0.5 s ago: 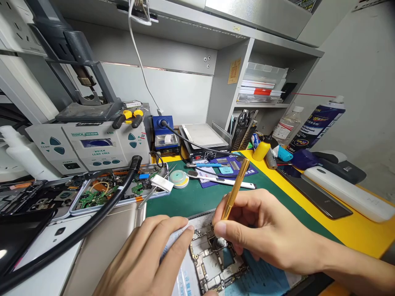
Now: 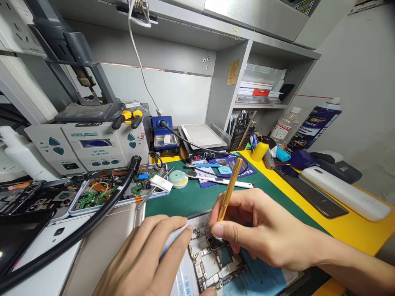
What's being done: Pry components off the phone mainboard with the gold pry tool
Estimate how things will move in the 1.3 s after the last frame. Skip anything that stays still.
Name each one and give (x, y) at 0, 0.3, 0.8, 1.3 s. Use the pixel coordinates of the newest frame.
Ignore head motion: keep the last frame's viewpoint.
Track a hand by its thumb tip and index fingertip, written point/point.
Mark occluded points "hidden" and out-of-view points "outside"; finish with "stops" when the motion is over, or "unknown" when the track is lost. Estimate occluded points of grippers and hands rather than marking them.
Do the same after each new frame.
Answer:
gold pry tool: (228, 194) (220, 194) (213, 195) (208, 196)
right hand: (210, 245)/(218, 236) (209, 247)/(212, 234) (207, 242)/(201, 240) (203, 243)/(199, 244)

